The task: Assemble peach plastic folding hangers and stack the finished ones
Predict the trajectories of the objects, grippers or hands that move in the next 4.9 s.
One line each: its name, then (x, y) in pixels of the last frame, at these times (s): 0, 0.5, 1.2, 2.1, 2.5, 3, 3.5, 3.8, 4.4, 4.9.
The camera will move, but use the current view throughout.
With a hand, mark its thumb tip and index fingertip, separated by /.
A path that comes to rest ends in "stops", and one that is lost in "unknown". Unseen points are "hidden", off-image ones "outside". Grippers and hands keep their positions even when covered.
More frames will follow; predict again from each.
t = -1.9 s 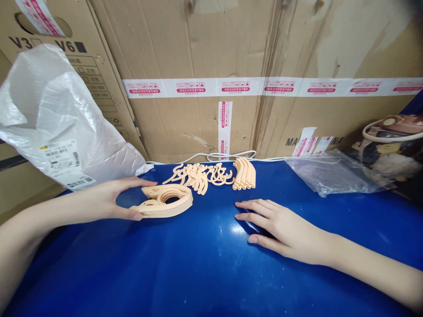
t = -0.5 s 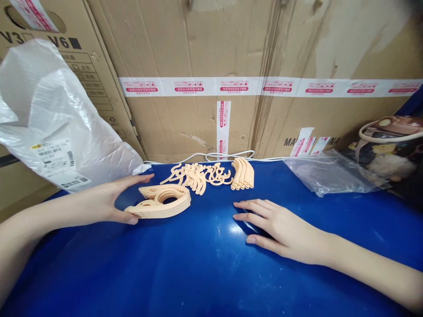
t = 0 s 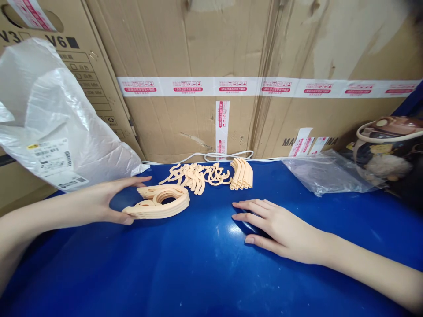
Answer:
long peach hanger arm: hidden hidden hidden hidden hidden (256, 164) (237, 232) (240, 231) (241, 238) (241, 238)
long peach hanger arm: hidden hidden hidden hidden hidden (254, 166) (237, 237) (240, 238) (242, 244) (243, 245)
left hand: (135, 207)/(146, 179) (135, 209)/(148, 180) (164, 199)/(163, 163) (228, 237)/(229, 214) (227, 238)/(228, 213) (226, 238)/(229, 208) (234, 245)/(232, 231) (226, 241)/(224, 237) (226, 248)/(216, 243) (225, 248)/(214, 245)
right hand: (247, 241)/(233, 220) (247, 242)/(232, 220) (248, 243)/(233, 222) (238, 167)/(249, 163) (241, 169)/(246, 167) (252, 162)/(249, 161) (251, 245)/(242, 236) (245, 246)/(252, 236) (245, 257)/(257, 237) (227, 188)/(226, 187)

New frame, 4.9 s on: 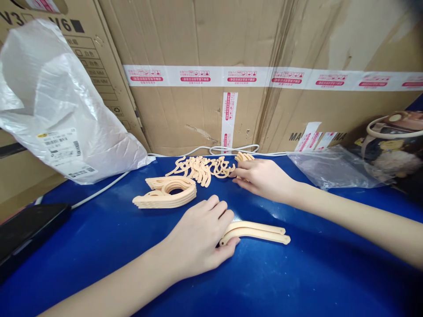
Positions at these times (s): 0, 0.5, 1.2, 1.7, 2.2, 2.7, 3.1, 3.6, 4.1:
peach hanger hook: hidden (219, 169) (214, 199) (215, 200) (217, 193) stops
short notched peach hanger piece: hidden hidden hidden (197, 156) (236, 206) (250, 217) (250, 206) (245, 209) (243, 207)
short notched peach hanger piece: hidden hidden hidden (194, 159) (228, 202) (238, 202) (242, 199) (239, 203) (239, 205)
left hand: (236, 235)/(225, 232) (198, 156)/(189, 158) (201, 166)/(186, 165) (203, 148)/(193, 147) (246, 178)/(236, 169) (249, 193)/(250, 212) (250, 218)/(246, 217) (242, 215)/(236, 227) (237, 212)/(235, 221)
right hand: (236, 179)/(234, 178) (224, 175)/(227, 178) (226, 211)/(224, 213) (222, 213)/(224, 213) (240, 180)/(230, 160) (254, 188)/(253, 183) (258, 191)/(261, 188) (258, 198)/(260, 200) (255, 207)/(257, 205)

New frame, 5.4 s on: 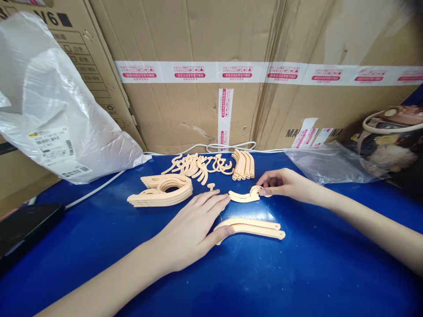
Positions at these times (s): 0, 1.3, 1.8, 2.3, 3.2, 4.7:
long peach hanger arm: (247, 221) (247, 221) (247, 221) (247, 221) (216, 206) (208, 212)
peach hanger hook: (211, 188) (235, 204) (246, 198) (247, 186) stops
left hand: (234, 229)/(233, 202) (237, 234)/(239, 229) (220, 220)/(222, 232) (232, 239)/(224, 238) (220, 205)/(215, 223) (229, 219)/(230, 220)
right hand: (258, 192)/(257, 190) (253, 204)/(240, 199) (248, 196)/(249, 201) (245, 194)/(248, 199) (243, 200)/(245, 198) (244, 196)/(242, 185)

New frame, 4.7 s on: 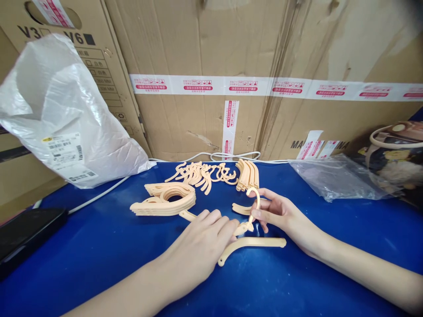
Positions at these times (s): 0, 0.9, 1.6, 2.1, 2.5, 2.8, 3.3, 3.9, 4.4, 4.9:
long peach hanger arm: (213, 226) (212, 227) (220, 245) (207, 247) (201, 257) (200, 260) (205, 259) (210, 256) (210, 259) (199, 250)
long peach hanger arm: (251, 242) (251, 242) (248, 240) (263, 230) (261, 236) (261, 239) (262, 243) (261, 246) (258, 246) (262, 244)
peach hanger hook: (255, 203) (255, 203) (232, 196) (225, 193) (231, 200) (234, 207) (234, 204) (235, 207) (234, 210) (246, 219)
left hand: (235, 235)/(235, 235) (234, 233)/(233, 235) (241, 223)/(233, 235) (238, 217)/(238, 220) (237, 222)/(242, 229) (236, 228)/(242, 233) (238, 232)/(243, 233) (242, 236)/(246, 246) (240, 238)/(243, 254) (240, 253)/(225, 267)
right hand: (251, 210)/(248, 198) (252, 211)/(243, 184) (246, 245)/(239, 244) (253, 236)/(247, 231) (249, 243)/(246, 239) (249, 244)/(248, 238) (250, 250)/(246, 240) (251, 250)/(258, 250) (249, 249)/(253, 248) (248, 254)/(256, 246)

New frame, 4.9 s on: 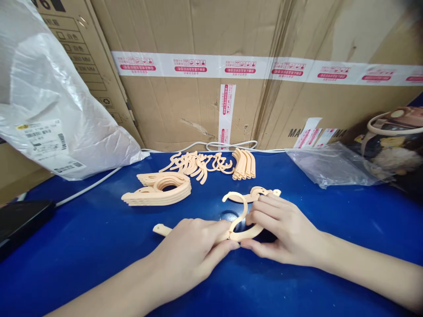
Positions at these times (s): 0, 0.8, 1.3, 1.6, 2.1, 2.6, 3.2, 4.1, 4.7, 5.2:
long peach hanger arm: (192, 238) (200, 238) (244, 244) (248, 238) (247, 235) (250, 223) (245, 219) (258, 221) (258, 225) (257, 228)
long peach hanger arm: (256, 229) (244, 201) (251, 180) (253, 179) (248, 188) (251, 189) (255, 182) (261, 184) (263, 184) (261, 187)
peach hanger hook: (241, 206) (232, 200) (247, 188) (247, 187) (245, 198) (248, 198) (249, 189) (256, 192) (258, 192) (255, 196)
short notched peach hanger piece: (255, 194) (255, 194) (255, 194) (255, 194) (237, 208) (221, 214) (214, 215) (220, 209) (221, 223) (219, 228)
short notched peach hanger piece: (256, 192) (256, 192) (256, 192) (256, 192) (237, 205) (222, 206) (220, 206) (218, 210) stops
left hand: (234, 239)/(219, 253) (238, 251)/(227, 254) (237, 258)/(246, 247) (237, 251)/(243, 244) (245, 270)/(249, 221) (222, 222)/(221, 214) (220, 220)/(218, 220) (222, 213)/(219, 223) (232, 231)/(229, 232) (227, 232)/(220, 231)
right hand: (242, 239)/(250, 231) (248, 227)/(238, 217) (261, 193)/(256, 197) (261, 192)/(257, 193) (258, 196)/(251, 199) (259, 192)/(252, 199) (246, 225)/(248, 224) (253, 227)/(254, 224) (252, 231)/(241, 218) (251, 236)/(242, 223)

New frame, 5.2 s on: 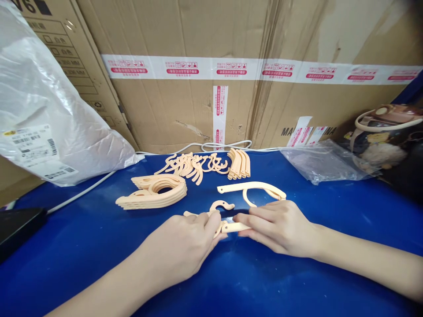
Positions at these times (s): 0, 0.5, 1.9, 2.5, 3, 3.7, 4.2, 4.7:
long peach hanger arm: (250, 226) (250, 227) (242, 234) (246, 253) (238, 257) (236, 253) (238, 256) (235, 243)
long peach hanger arm: (253, 186) (251, 191) (235, 187) (233, 192) (238, 186) (240, 184) (240, 184) (234, 201)
peach hanger hook: (248, 195) (246, 199) (229, 196) (230, 203) (230, 196) (231, 190) (230, 191) (227, 212)
short notched peach hanger piece: (211, 228) (212, 231) hidden (188, 230) (218, 248) (220, 251) (222, 256) hidden
left hand: (220, 231)/(214, 231) (220, 233)/(211, 231) (225, 250)/(214, 257) (216, 251)/(216, 261) (219, 234)/(233, 222) (225, 235)/(218, 240) (224, 233)/(218, 238) (223, 242)/(232, 230)
right hand: (244, 234)/(236, 222) (244, 235)/(237, 229) (256, 204)/(251, 205) (247, 203)/(234, 204) (246, 200)/(237, 202) (246, 198)/(239, 202) (246, 199)/(239, 202) (249, 212)/(238, 220)

